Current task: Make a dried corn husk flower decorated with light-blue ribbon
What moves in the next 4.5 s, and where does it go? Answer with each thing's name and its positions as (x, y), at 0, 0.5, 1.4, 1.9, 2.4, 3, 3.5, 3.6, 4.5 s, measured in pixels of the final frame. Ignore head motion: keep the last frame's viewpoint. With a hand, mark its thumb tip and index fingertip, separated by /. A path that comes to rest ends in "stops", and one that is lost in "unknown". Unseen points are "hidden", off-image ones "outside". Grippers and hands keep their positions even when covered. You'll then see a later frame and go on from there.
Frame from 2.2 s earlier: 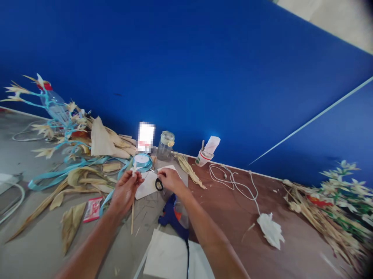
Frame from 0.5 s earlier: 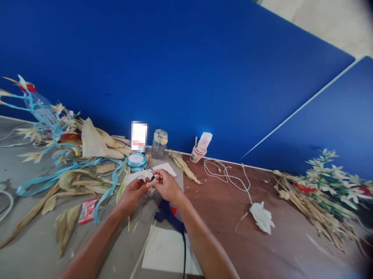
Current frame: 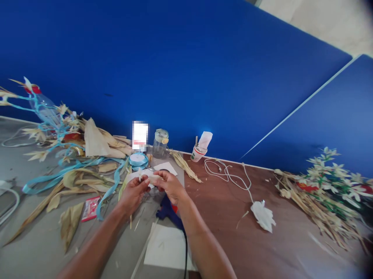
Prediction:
small corn husk flower: (149, 180) (151, 182) (151, 183) (151, 185) (151, 185) (152, 184) (150, 182) (150, 181) (137, 175)
left hand: (151, 180)/(148, 179) (154, 183)/(151, 182) (154, 187)/(150, 189) (153, 188)/(149, 186) (152, 189)/(150, 188) (154, 188)/(152, 189) (153, 185)/(148, 185) (152, 184)/(148, 183) (148, 177)/(142, 182)
right hand: (152, 181)/(154, 175) (151, 183)/(154, 182) (150, 186)/(155, 186) (151, 188)/(158, 186) (151, 188)/(156, 186) (151, 189)/(156, 187) (155, 181)/(160, 182) (156, 179)/(160, 181) (169, 171)/(166, 168)

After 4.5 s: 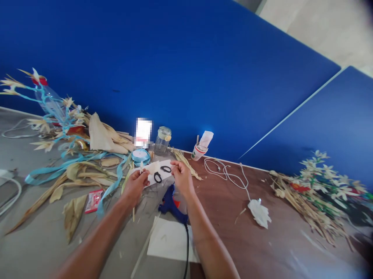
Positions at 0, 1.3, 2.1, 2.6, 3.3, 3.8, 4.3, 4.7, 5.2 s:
black-handled scissors: (160, 172) (167, 179) (154, 183) (156, 188) (151, 190) stops
small corn husk flower: (142, 168) (130, 166) (126, 164) (128, 165) (138, 169) stops
light-blue ribbon on a spool: (140, 157) (147, 160) (142, 158) (142, 159) (144, 162) stops
left hand: (152, 170)/(146, 176) (141, 167)/(135, 172) (137, 165)/(132, 170) (138, 166)/(133, 170) (146, 171)/(143, 176) (147, 172)/(144, 177) stops
right hand: (172, 166)/(169, 163) (169, 180)/(164, 174) (156, 187)/(152, 180) (157, 188)/(150, 184) (151, 192)/(145, 189) (148, 194)/(143, 191) (145, 195)/(142, 191) stops

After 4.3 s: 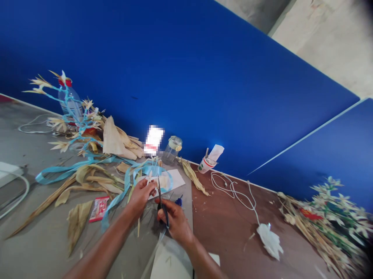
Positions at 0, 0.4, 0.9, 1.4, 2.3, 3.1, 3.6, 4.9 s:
black-handled scissors: (161, 205) (162, 205) (162, 205) (162, 206) (178, 178) (176, 183) (173, 185) (167, 198)
small corn husk flower: (150, 178) (149, 179) (149, 179) (149, 178) (159, 183) (152, 179) (150, 178) (144, 178)
left hand: (159, 183)/(154, 189) (158, 183)/(154, 189) (158, 183)/(153, 190) (156, 184)/(152, 189) (167, 188)/(163, 194) (162, 182)/(159, 182) (162, 181)/(158, 182) (156, 176)/(153, 180)
right hand: (157, 209)/(152, 203) (156, 211)/(153, 203) (157, 211)/(153, 205) (155, 211)/(155, 207) (169, 183)/(174, 175) (166, 186)/(173, 178) (162, 190)/(168, 180) (161, 206)/(160, 199)

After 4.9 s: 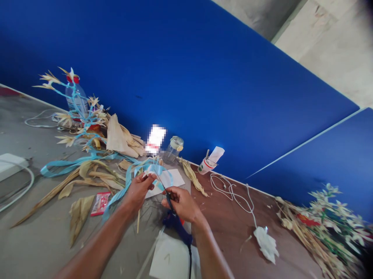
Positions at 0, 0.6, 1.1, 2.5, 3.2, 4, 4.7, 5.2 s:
black-handled scissors: (167, 195) (167, 195) (167, 195) (171, 184) (157, 191) (158, 191) (158, 191) (161, 192)
left hand: (157, 174)/(154, 178) (157, 174)/(154, 178) (157, 174)/(153, 178) (163, 180)/(158, 179) (160, 177)/(155, 179) stops
right hand: (161, 203)/(160, 197) (161, 202)/(159, 198) (163, 200)/(160, 198) (164, 186)/(167, 179) (155, 197)/(152, 194) (157, 199)/(153, 198) (158, 198)/(154, 198) (155, 196)/(154, 190)

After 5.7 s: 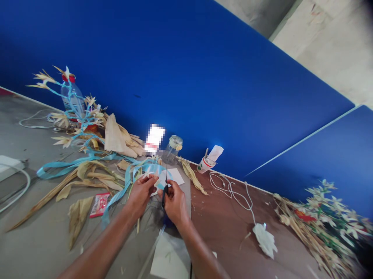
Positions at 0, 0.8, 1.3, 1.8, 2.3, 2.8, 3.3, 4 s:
small corn husk flower: (147, 176) (154, 179) (160, 180) (164, 178) (171, 183) (166, 181) (167, 185) (167, 185)
left hand: (160, 177)/(156, 179) (162, 178)/(157, 184) (167, 182)/(161, 186) unknown
right hand: (160, 191)/(162, 182) (162, 182)/(160, 181) (166, 178)/(165, 181) (174, 175)/(174, 180) (179, 175)/(178, 179) (183, 174)/(183, 176) (176, 176)/(176, 179) (172, 179)/(174, 184)

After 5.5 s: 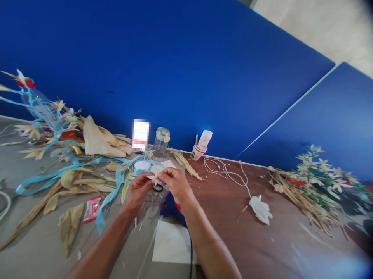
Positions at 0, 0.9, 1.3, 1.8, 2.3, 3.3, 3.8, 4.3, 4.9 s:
small corn husk flower: (154, 178) (154, 177) (145, 174) (149, 175) (148, 176) (148, 174) (152, 178) stops
left hand: (155, 180)/(154, 176) (154, 179)/(152, 175) (150, 175)/(148, 173) (154, 177)/(153, 175) (152, 174)/(149, 174) (152, 175)/(149, 175) (155, 179)/(152, 180) (154, 178)/(151, 181) (152, 176)/(149, 179)
right hand: (157, 173)/(158, 179) (159, 172)/(160, 177) (160, 171)/(162, 176) (156, 173)/(157, 178) (159, 177)/(158, 174) (155, 176)/(157, 180) (153, 181)/(156, 185) (150, 179)/(155, 183) (154, 176)/(157, 179)

